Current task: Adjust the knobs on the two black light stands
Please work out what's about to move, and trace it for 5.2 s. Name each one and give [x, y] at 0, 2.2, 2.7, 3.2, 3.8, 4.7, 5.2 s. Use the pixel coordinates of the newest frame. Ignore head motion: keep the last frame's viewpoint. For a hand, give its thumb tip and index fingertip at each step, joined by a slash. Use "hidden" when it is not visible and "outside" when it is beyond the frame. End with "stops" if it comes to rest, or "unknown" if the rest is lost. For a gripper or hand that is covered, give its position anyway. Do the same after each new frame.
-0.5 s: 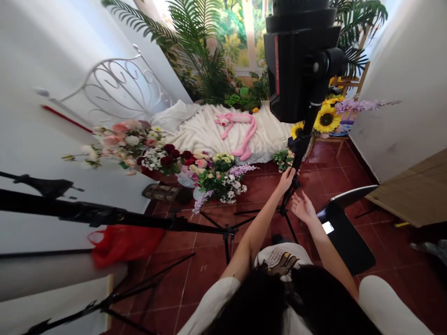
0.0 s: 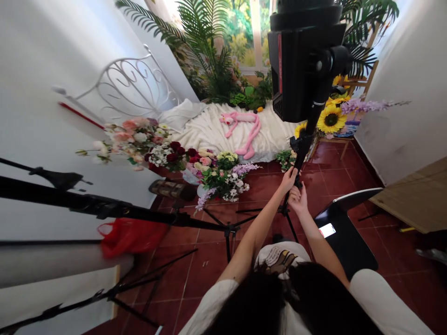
black light stand with red-striped LED light: [305, 142] [301, 155] [300, 160] stops
left hand: [296, 168]/[299, 174] [290, 159]/[298, 161] [294, 164]/[297, 168] [296, 168]/[297, 170] [296, 170]/[298, 174] unknown
right hand: [299, 183]/[300, 193] [284, 165]/[294, 161] [294, 176]/[299, 168] [297, 183]/[299, 192] [297, 187]/[305, 194] [294, 186]/[299, 193] [293, 181]/[299, 195]

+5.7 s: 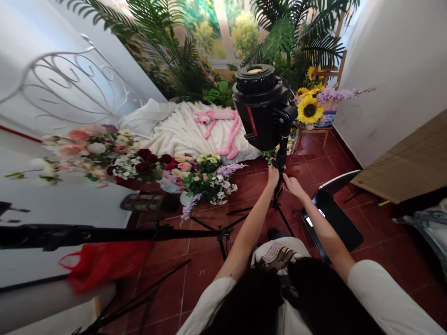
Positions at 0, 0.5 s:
left hand: [280, 163]/[282, 166] [234, 208]/[237, 214]
right hand: [279, 172]/[284, 189] [273, 197]/[278, 205]

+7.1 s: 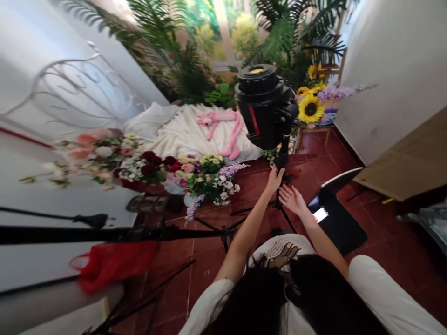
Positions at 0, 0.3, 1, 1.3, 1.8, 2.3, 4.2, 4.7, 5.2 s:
black light stand with red-striped LED light: [284, 154] [282, 156] [283, 156] [283, 155] [285, 150] [289, 138] [288, 137] [287, 136] [277, 174]
right hand: [289, 187]/[285, 185] [289, 182]/[284, 185] [287, 173]/[290, 185] [283, 180]/[293, 180] [272, 158]/[279, 153] [276, 142]/[282, 138] [286, 176]/[289, 184] [289, 169]/[286, 185] [266, 179]/[264, 195]

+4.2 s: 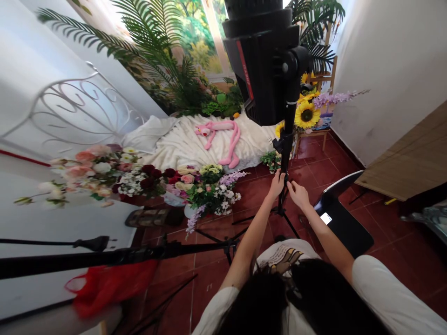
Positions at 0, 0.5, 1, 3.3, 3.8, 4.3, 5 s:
black light stand with red-striped LED light: [287, 145] [286, 145] [276, 184] stops
black light stand with round reflector lamp: [129, 254] [129, 254] [129, 254] [114, 241] [117, 236] [61, 247] [82, 240]
right hand: [287, 183]/[291, 191] [290, 176]/[287, 192] [267, 187]/[266, 203] [161, 248]/[157, 240] unknown

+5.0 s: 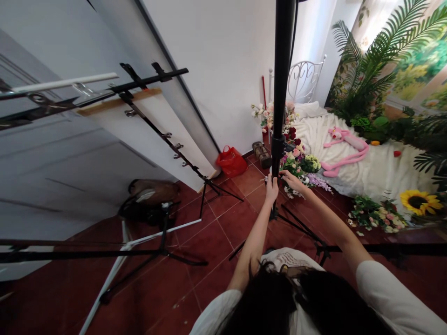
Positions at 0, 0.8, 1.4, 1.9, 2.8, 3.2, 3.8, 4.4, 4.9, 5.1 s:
black light stand with red-striped LED light: [398, 249] [398, 249] [398, 249] [398, 249] [398, 249] [398, 249] outside outside outside outside
black light stand with round reflector lamp: [277, 147] [277, 147] [278, 147] [279, 145] [269, 164] stops
left hand: [275, 176]/[278, 175] [275, 174]/[277, 173] [274, 175]/[277, 175] [275, 174]/[277, 173] [314, 207]/[313, 208] unknown
right hand: [280, 176]/[279, 176] [276, 172]/[280, 177] [280, 172]/[276, 176] [278, 168]/[278, 174] [329, 228]/[328, 226] [374, 260]/[373, 257] [393, 257]/[389, 262] [399, 254]/[389, 267] [392, 251]/[408, 265] [444, 241]/outside

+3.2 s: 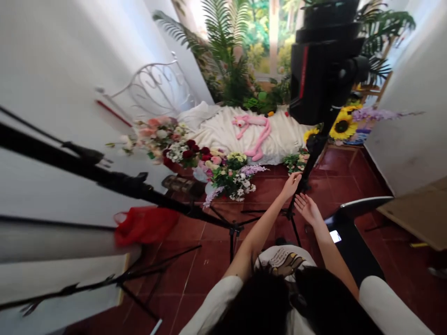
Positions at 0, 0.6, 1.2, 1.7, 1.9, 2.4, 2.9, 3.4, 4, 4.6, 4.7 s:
black light stand with red-striped LED light: [316, 149] [312, 150] [313, 151] [314, 149] [314, 149] [316, 143] [309, 164] stops
right hand: [303, 196]/[301, 194] [307, 185]/[307, 191] [307, 181]/[309, 193] [301, 184]/[311, 185] [307, 159]/[324, 148] [303, 135]/[312, 129] [299, 164]/[306, 160] [299, 165]/[306, 161] [306, 196]/[312, 191] [308, 190]/[309, 196] [308, 189]/[309, 196]

